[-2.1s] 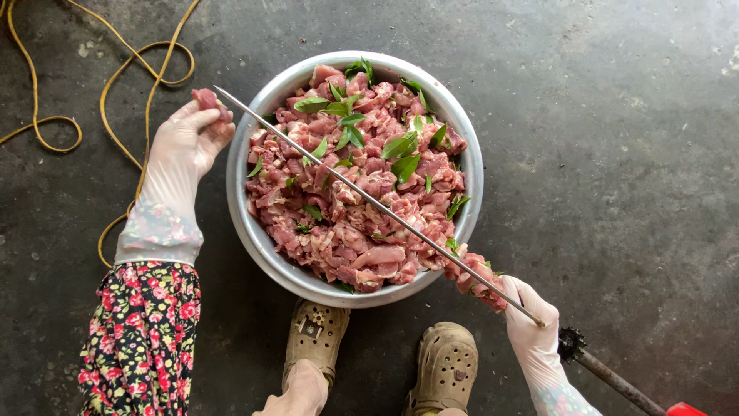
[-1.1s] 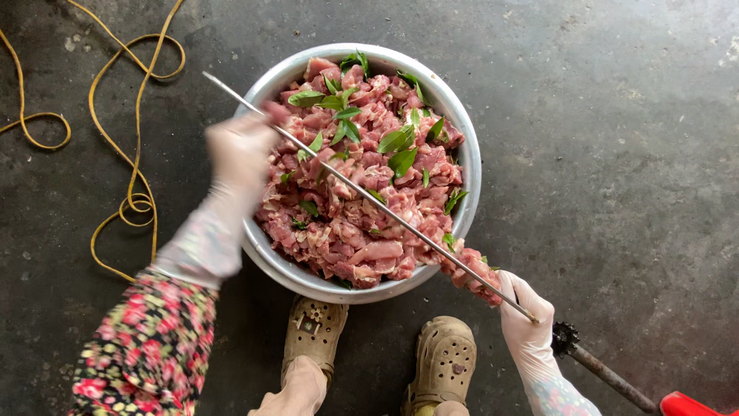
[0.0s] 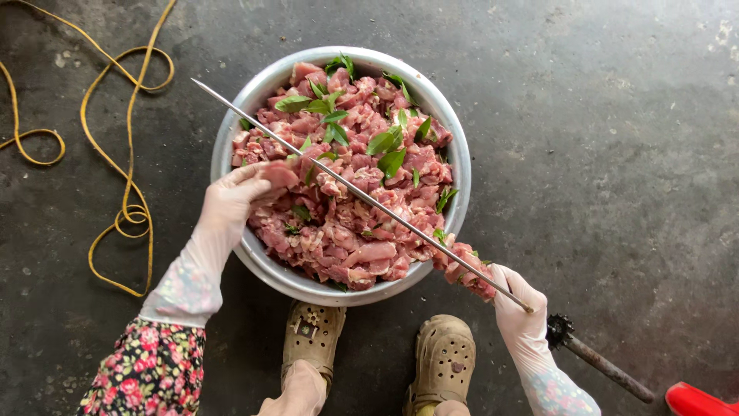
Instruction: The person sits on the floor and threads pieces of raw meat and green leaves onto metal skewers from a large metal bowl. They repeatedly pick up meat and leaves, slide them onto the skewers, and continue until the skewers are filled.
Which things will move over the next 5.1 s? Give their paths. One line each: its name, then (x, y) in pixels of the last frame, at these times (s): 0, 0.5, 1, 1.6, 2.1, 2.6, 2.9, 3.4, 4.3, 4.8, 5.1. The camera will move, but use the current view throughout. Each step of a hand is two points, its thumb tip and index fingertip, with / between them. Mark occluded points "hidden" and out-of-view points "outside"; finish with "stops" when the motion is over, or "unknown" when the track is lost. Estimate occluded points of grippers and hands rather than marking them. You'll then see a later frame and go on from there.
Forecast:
long metal skewer with threaded meat: (361, 194) (366, 195) (363, 203) (374, 207) (363, 191) (364, 188) (367, 188) (365, 190) (367, 191) (360, 203) (365, 204)
thin slice of raw meat: (277, 176) (174, 106) (170, 85) (209, 103) (297, 149) (300, 148) (303, 146) (300, 150) hidden hidden hidden
dark pink piece of raw meat: hidden hidden hidden hidden hidden hidden hidden (247, 191) (216, 137) (177, 85) (191, 86)
green leaf: hidden hidden hidden hidden hidden hidden (297, 204) (239, 160) (232, 148) hidden hidden
left hand: (266, 181)/(267, 164) (181, 106)/(173, 101) (177, 86)/(177, 75) (216, 95)/(226, 91) (278, 183)/(272, 174) (302, 195)/(311, 192) (286, 194)/(287, 185) (245, 165)/(242, 157) (219, 145)/(219, 131) (183, 96)/(181, 78) (193, 98)/(195, 79)

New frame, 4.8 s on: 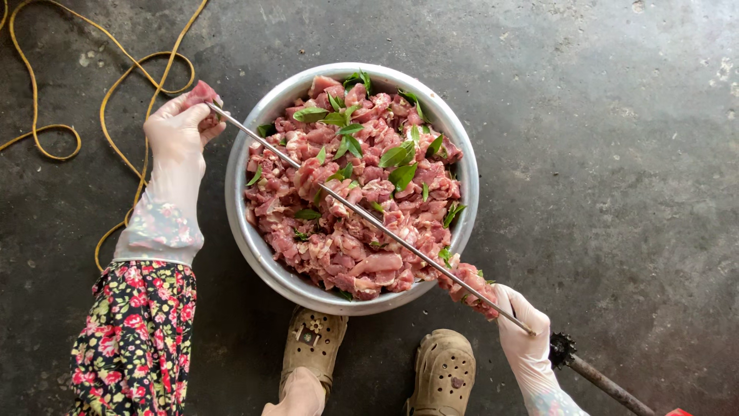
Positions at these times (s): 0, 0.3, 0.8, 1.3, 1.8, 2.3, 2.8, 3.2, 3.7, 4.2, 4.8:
long metal skewer with threaded meat: (369, 217) (374, 219) (389, 229) (383, 235) (358, 204) (362, 200) (368, 196) (370, 197) (371, 203) (367, 208) (365, 212)
dark pink piece of raw meat: (202, 96) (216, 98) (233, 113) (227, 118) hidden hidden hidden hidden hidden hidden hidden
small green leaf: hidden hidden hidden hidden hidden hidden hidden hidden (231, 158) (207, 93) (220, 103)
left hand: (207, 106)/(207, 90) (217, 109)/(221, 91) (236, 125)/(241, 106) (218, 106)/(230, 109) (328, 173)/(348, 178) (304, 216)/(303, 209) (264, 197)/(265, 188) (270, 203)/(276, 202) (225, 155)/(231, 144) (206, 95)/(210, 84) (210, 84)/(218, 80)
right hand: (498, 295)/(495, 288) (501, 296)/(497, 289) (514, 303)/(512, 295) (506, 307)/(505, 298) (490, 293)/(484, 286) stops

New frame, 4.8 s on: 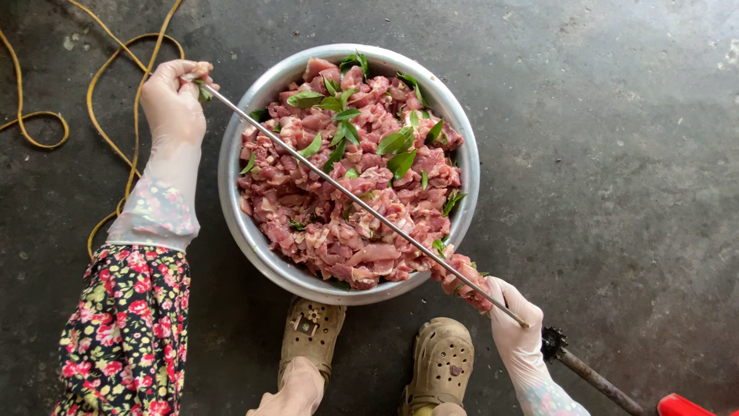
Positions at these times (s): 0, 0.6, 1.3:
small green leaf: (203, 90) (305, 160) hidden
left hand: (192, 70)/(200, 65) (290, 150)/(306, 145) (279, 232)/(274, 225)

